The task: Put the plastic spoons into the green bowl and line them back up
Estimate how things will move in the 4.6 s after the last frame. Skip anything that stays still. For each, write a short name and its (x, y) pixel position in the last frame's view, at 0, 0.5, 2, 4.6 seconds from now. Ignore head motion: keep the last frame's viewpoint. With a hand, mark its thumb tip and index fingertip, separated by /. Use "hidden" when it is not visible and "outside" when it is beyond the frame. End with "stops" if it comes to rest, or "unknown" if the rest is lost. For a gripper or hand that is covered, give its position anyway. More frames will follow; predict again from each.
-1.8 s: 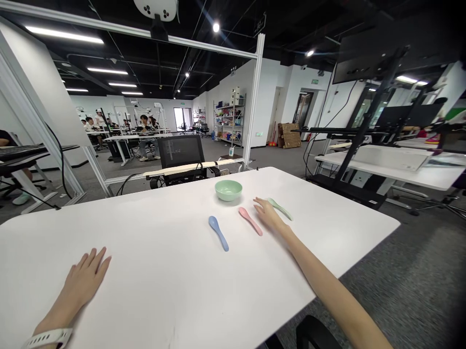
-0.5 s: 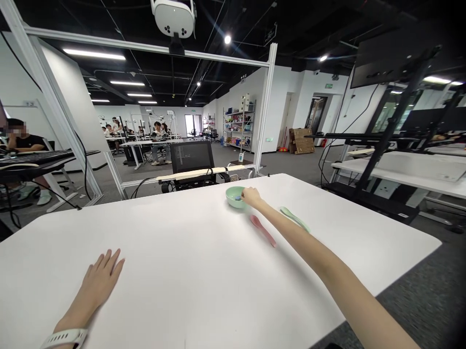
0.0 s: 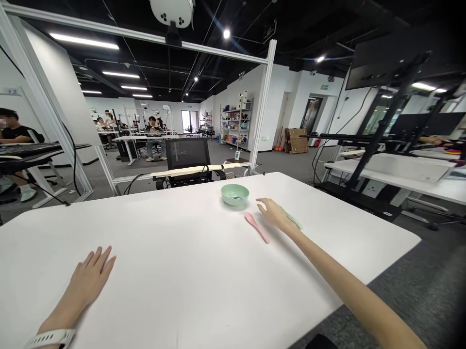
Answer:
blue plastic spoon: (240, 199) (240, 199) (214, 232) (217, 239)
green plastic spoon: (291, 217) (291, 217) (291, 217) (252, 223)
right hand: (259, 205)/(255, 201) (264, 212)/(257, 210) (219, 239)/(215, 231) (259, 230)/(262, 230)

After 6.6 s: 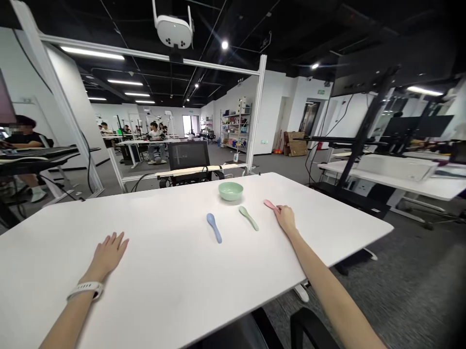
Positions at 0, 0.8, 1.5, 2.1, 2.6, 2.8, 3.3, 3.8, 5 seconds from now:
blue plastic spoon: (214, 227) (214, 227) (214, 227) (214, 227) (214, 227) (214, 227) (213, 223) (233, 190) (236, 193)
right hand: (275, 208)/(275, 209) (278, 210)/(274, 208) (266, 205)/(262, 199) (254, 213)/(249, 208) (253, 206)/(248, 202) (239, 210)/(235, 207) (217, 227)/(213, 221) (234, 189)/(234, 188) (257, 214)/(250, 212)

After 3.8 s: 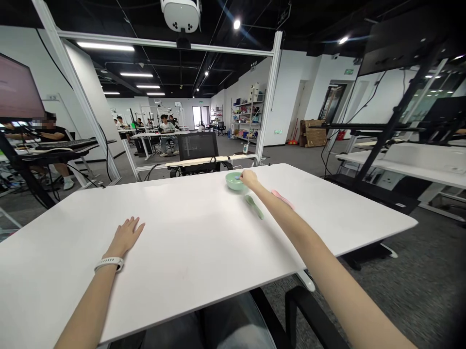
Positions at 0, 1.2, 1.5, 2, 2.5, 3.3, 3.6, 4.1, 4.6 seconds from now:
blue plastic spoon: (240, 179) (242, 183) (242, 183) (239, 181) (253, 171) (260, 198) (251, 203) stops
green plastic spoon: (254, 207) (254, 207) (254, 207) (254, 207) (254, 207) (252, 204) (233, 209) (225, 211) (223, 210)
left hand: (142, 225)/(137, 219) (142, 225)/(137, 219) (142, 225)/(137, 219) (142, 226)/(139, 220) (143, 224)/(140, 218) (266, 215)/(262, 205) (245, 219)/(243, 209) (236, 222)/(234, 210) (234, 221)/(232, 209)
right hand: (241, 178)/(241, 178) (263, 204)/(257, 201) (259, 184)/(255, 183) (239, 181)/(240, 179) (252, 176)/(252, 180) (260, 201)/(259, 206) (253, 206)/(253, 211) stops

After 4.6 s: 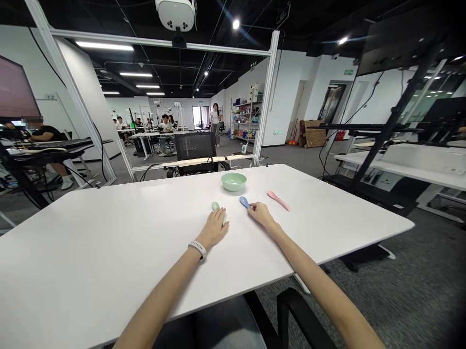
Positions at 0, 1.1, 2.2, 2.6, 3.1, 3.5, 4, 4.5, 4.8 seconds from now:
left hand: (228, 223)/(227, 210) (227, 224)/(224, 210) (228, 224)/(225, 211) (227, 224)/(224, 211) (228, 224)/(225, 210) (189, 205)/(186, 193) (141, 225)/(138, 219) stops
right hand: (248, 209)/(249, 214) (246, 208)/(249, 214) (247, 209)/(252, 214) (247, 209)/(252, 214) (246, 208)/(251, 215) (259, 197)/(256, 194) (253, 202)/(248, 201) (255, 201)/(249, 199) (236, 199)/(232, 197)

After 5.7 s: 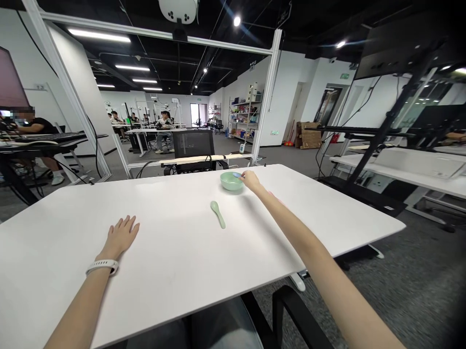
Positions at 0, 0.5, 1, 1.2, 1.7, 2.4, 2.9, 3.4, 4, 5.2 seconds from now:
blue plastic spoon: (239, 175) (238, 181) (237, 182) (237, 182) (239, 181) (244, 176) (251, 204) stops
pink plastic spoon: (276, 200) (276, 200) (276, 200) (276, 200) (276, 200) (276, 200) (276, 200) (274, 198) (205, 210) (215, 215)
green plastic spoon: (218, 213) (218, 213) (218, 213) (218, 213) (218, 213) (218, 213) (218, 213) (218, 213) (216, 208) (275, 197)
left hand: (136, 223)/(134, 217) (137, 225)/(134, 218) (137, 224)/(134, 218) (136, 224)/(134, 217) (137, 224)/(133, 218) (138, 225)/(134, 219) (137, 225)/(134, 218) (159, 212)/(160, 208) (210, 203)/(210, 217) (212, 208)/(212, 217)
right hand: (239, 179)/(241, 178) (237, 175)/(239, 176) (255, 201)/(250, 199) (255, 203)/(249, 202) (241, 178)/(240, 179) (243, 177)/(243, 177) (252, 206)/(253, 209) (277, 201)/(275, 203) (208, 210)/(214, 214) (278, 201)/(277, 198)

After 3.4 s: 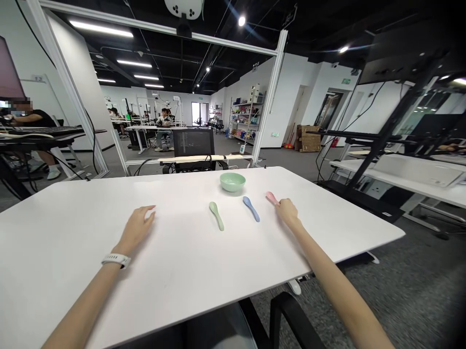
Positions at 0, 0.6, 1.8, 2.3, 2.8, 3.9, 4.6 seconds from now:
pink plastic spoon: (274, 201) (203, 211) (213, 216) stops
green plastic spoon: (216, 215) (215, 209) (275, 200) stops
left hand: (156, 212)/(157, 208) (209, 204)/(208, 218) (210, 209)/(211, 218) (211, 208)/(211, 219) (216, 214)/(213, 210) (224, 224)/(218, 210) (224, 224)/(219, 209)
right hand: (276, 204)/(275, 206) (207, 212)/(212, 215) (277, 204)/(276, 201) (275, 202)/(277, 204) (249, 206)/(250, 204) (246, 206)/(246, 212) (245, 205)/(247, 212)

